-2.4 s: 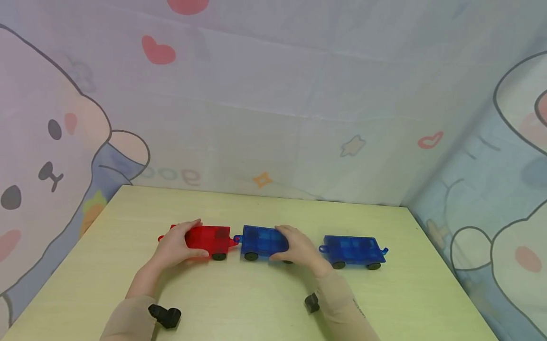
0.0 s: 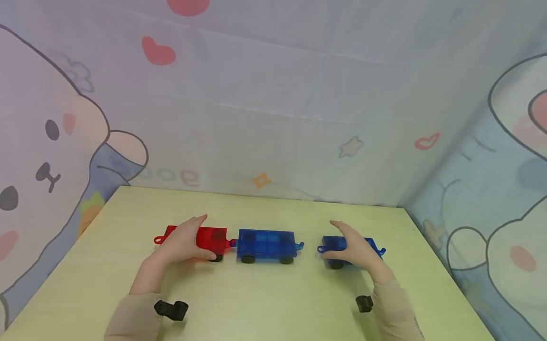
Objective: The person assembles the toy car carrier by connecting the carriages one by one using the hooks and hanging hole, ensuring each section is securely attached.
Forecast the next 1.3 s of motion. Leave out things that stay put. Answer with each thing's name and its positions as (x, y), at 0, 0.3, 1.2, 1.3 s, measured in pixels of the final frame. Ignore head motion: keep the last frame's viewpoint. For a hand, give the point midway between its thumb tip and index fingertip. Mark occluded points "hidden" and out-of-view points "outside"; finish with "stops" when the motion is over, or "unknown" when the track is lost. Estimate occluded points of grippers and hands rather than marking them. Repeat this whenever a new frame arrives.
left hand: (214, 231) (237, 222) (268, 235) (268, 235)
right hand: (322, 233) (333, 237) (345, 244) (345, 244)

